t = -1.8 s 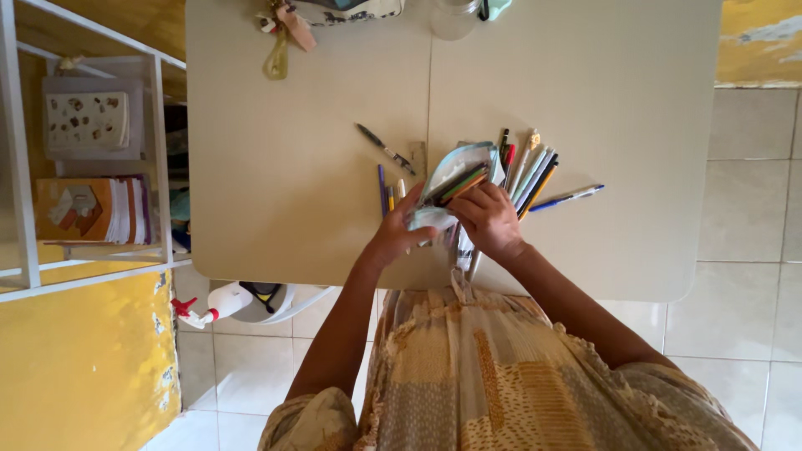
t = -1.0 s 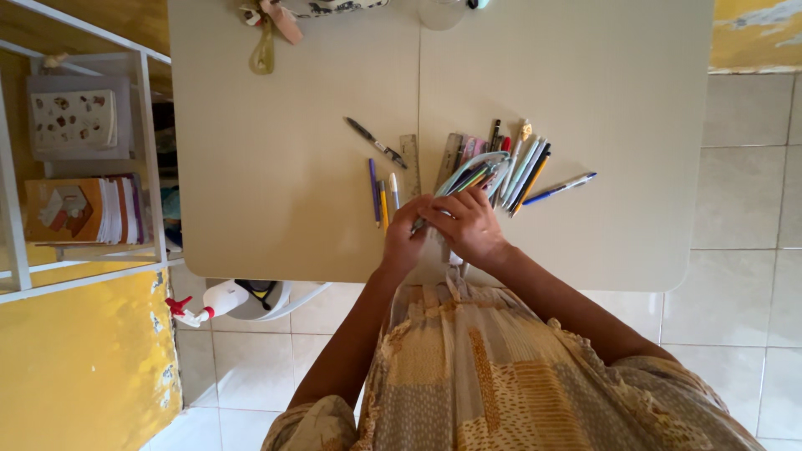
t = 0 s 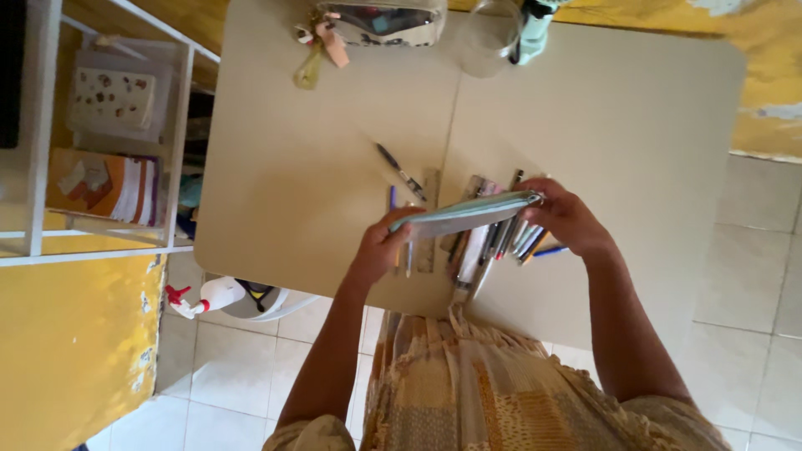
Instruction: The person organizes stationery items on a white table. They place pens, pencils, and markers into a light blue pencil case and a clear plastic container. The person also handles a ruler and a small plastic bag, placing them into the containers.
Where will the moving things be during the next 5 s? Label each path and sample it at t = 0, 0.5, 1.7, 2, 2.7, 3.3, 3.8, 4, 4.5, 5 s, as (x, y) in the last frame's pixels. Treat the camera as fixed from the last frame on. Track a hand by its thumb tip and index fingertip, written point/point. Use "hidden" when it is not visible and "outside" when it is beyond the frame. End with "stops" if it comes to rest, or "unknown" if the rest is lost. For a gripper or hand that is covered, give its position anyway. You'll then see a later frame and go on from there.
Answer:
light blue translucent pencil case: (466, 215) (417, 91) (395, 53) stops
clear plastic cup: (489, 40) (489, 40) outside (433, 114) (348, 295) (348, 295) (348, 295) (348, 295) (348, 295) (359, 251)
clear stencil ruler: (429, 219) (429, 219) (429, 219) (429, 219) (429, 219) (437, 213) (453, 232) (444, 215) (347, 226) (348, 228)
left hand: (410, 224)/(418, 211) (365, 76)/(360, 67) (361, 90)/(340, 69) (372, 154)/(363, 131) (353, 237)/(349, 219) (345, 246)/(332, 228) (340, 236)/(338, 219) (362, 227)/(355, 203) (355, 199)/(354, 193) (358, 199)/(357, 196)
right hand: (528, 205)/(522, 188) (471, 87)/(472, 81) (533, 45)/(536, 38) (451, 164)/(444, 162) (412, 255)/(409, 248) (446, 240)/(452, 223) (461, 229)/(463, 225) (446, 226)/(448, 219) (382, 233)/(386, 219) (404, 239)/(393, 233)

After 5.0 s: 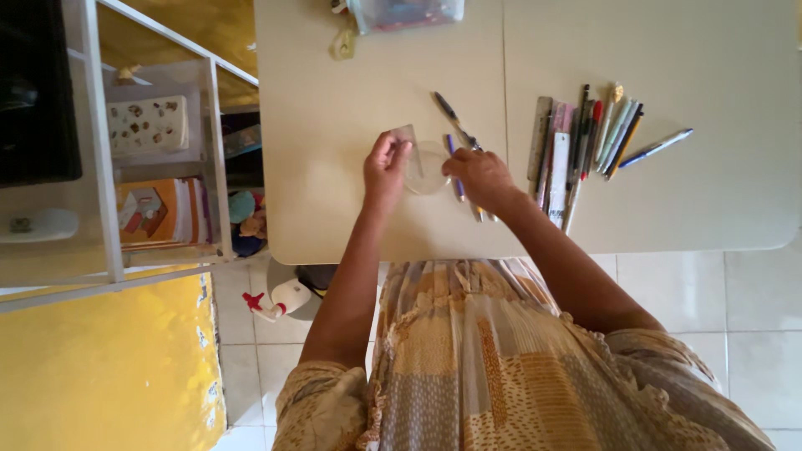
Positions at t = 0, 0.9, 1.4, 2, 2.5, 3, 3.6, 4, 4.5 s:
clear stencil ruler: (410, 150) (434, 144) (434, 144) hidden hidden hidden hidden hidden hidden
white and clear ruler: (559, 175) (550, 158) (508, 149) (446, 139) (415, 126) (429, 145) (423, 140) (413, 146) (415, 144)
black and red plastic ruler sleeve: hidden (566, 204) (525, 177) (533, 156) (469, 137) (456, 156) (446, 142) (447, 148) (442, 142)
left hand: (408, 143)/(406, 140) (421, 156)/(411, 143) (482, 152)/(478, 138) (448, 135)/(452, 130) (410, 128)/(407, 112) (424, 147)/(422, 136) (418, 142)/(416, 131) (411, 146)/(405, 132) (412, 142)/(398, 122)
right hand: (459, 177)/(447, 173) (570, 163)/(574, 157) (521, 166)/(525, 159) (534, 146)/(534, 140) (473, 133)/(476, 124) (450, 154)/(454, 146) (446, 140)/(444, 126) (450, 140)/(445, 120) (447, 138)/(447, 112)

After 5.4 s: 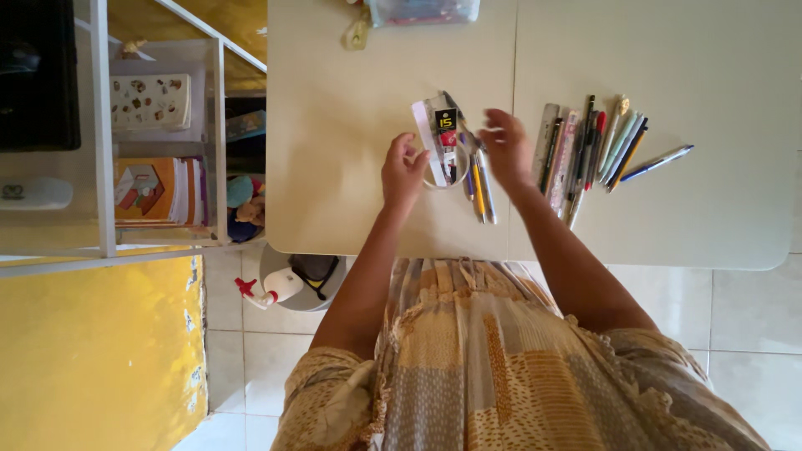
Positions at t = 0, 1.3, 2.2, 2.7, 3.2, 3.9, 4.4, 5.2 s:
pink patterned ruler: (561, 160) (561, 160) (558, 155) (448, 135) (423, 145) stops
dark gray capped pen: hidden (519, 168) (499, 184) stops
dark green pencil: (549, 157) (549, 157) (549, 157) (549, 157) (549, 157) (549, 157) (549, 157) (535, 170)
left hand: (428, 156)/(414, 140) (417, 163)/(416, 157) (417, 161)/(415, 160) (417, 159)/(409, 148) (435, 148)/(431, 144) (430, 158)/(419, 148) (406, 158)/(400, 149) (424, 218)/(410, 170)
right hand: (481, 131)/(485, 113) (516, 172)/(523, 151) (567, 152)/(570, 145) (474, 126)/(474, 114) (454, 142)/(451, 133) (457, 147)/(464, 123) (538, 139)/(542, 130) (542, 145)/(560, 141)

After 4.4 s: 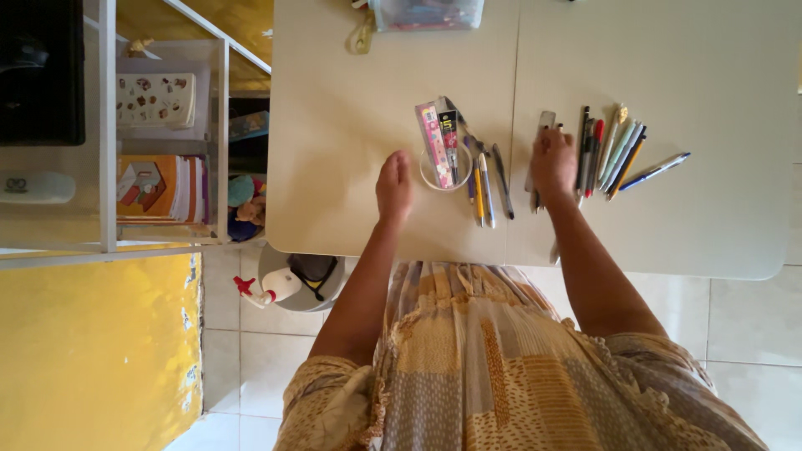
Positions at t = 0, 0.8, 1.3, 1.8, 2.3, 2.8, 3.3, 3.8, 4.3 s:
gray translucent ruler: (540, 144) (540, 144) (531, 156) (529, 100) (456, 152) (448, 147) stops
dark green pencil: (536, 198) (535, 176) (526, 166) (521, 176) stops
yellow pencil with black end: (559, 130) (559, 130) (559, 130) (559, 130) (559, 130) (559, 130) (572, 134) (535, 146) (532, 166)
black marker pen: (586, 155) (586, 155) (586, 155) (586, 155) (586, 155) (586, 155) (586, 155) (557, 135) (556, 140)
black pencil: (583, 148) (583, 148) (583, 148) (583, 148) (583, 148) (583, 148) (584, 132) (549, 131) (555, 129)
red capped pen: (594, 158) (594, 158) (594, 158) (594, 158) (594, 158) (594, 158) (597, 140) (578, 139) (571, 134)
left hand: (408, 162)/(402, 153) (425, 221)/(412, 174) (425, 224)/(412, 175) (424, 225)/(412, 175) (425, 225)/(412, 178) (422, 157)/(411, 144) (411, 162)/(409, 155) (410, 171)/(400, 161) (403, 175)/(397, 166)
right hand: (539, 145)/(543, 135) (543, 150)/(560, 147) (532, 151)/(541, 154) (533, 108)/(542, 102) (464, 152)/(468, 145) (461, 153)/(467, 147) (542, 169)/(577, 146) (531, 174)/(544, 151) (555, 158)/(558, 140)

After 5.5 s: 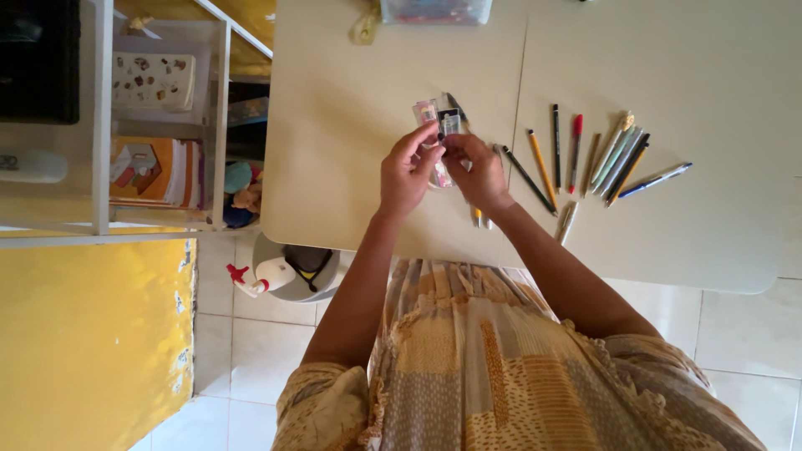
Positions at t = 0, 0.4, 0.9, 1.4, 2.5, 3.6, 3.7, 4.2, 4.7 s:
black marker pen: (439, 142) (438, 159) (431, 144) (425, 146) (432, 145) stops
white and pale blue pen: (487, 219) (487, 219) (487, 219) (487, 219) (451, 156) (428, 167) (428, 167) (427, 156) (427, 155)
black and clear gel pen: (457, 109) (457, 109) (457, 109) (457, 109) (457, 109) (471, 117) (470, 117) (494, 88) (484, 128)
left hand: (441, 148)/(433, 125) (434, 148)/(435, 136) (434, 149)/(434, 126) (429, 154)/(416, 124) (425, 168)/(410, 147) (425, 167)/(407, 149) (424, 165)/(406, 151) (430, 155)/(421, 155) (430, 155)/(420, 148)
right hand: (447, 158)/(447, 140) (442, 165)/(437, 143) (519, 161)/(520, 153) (487, 191)/(495, 187) (449, 167)/(453, 156) (489, 145)/(494, 136) (488, 142)/(493, 137) (534, 104)/(536, 100) (492, 116)/(494, 117)

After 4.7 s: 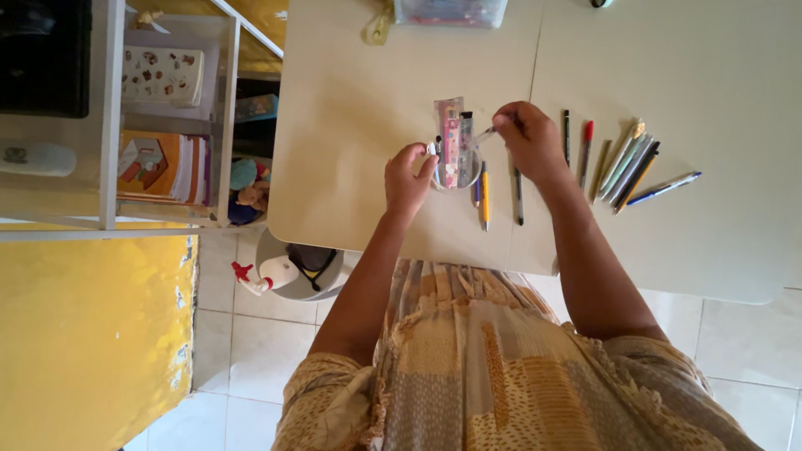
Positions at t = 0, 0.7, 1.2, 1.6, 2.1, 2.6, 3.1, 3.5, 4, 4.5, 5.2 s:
black and clear gel pen: (493, 130) (509, 94) (519, 81) (520, 83) (530, 105) (521, 125) (506, 179) (509, 174) (501, 170) (505, 170) (515, 172)
left hand: (435, 157)/(426, 150) (405, 120)/(400, 114) (455, 69)/(472, 50) (477, 73)/(483, 68) (436, 98)/(431, 88) (408, 101)/(412, 96) (445, 146)/(436, 109) (457, 151)/(442, 115) (470, 165)/(446, 131) (471, 169)/(465, 141) (485, 175)/(484, 149)
right hand: (499, 121)/(500, 122) (521, 104)/(525, 98) (512, 96)/(524, 85) (515, 105)/(531, 88) (531, 124)/(530, 125) (524, 138)/(523, 143) (525, 194)/(516, 181) (541, 198)/(536, 186) (524, 191)/(523, 180) (522, 187)/(521, 176) (540, 190)/(535, 180)

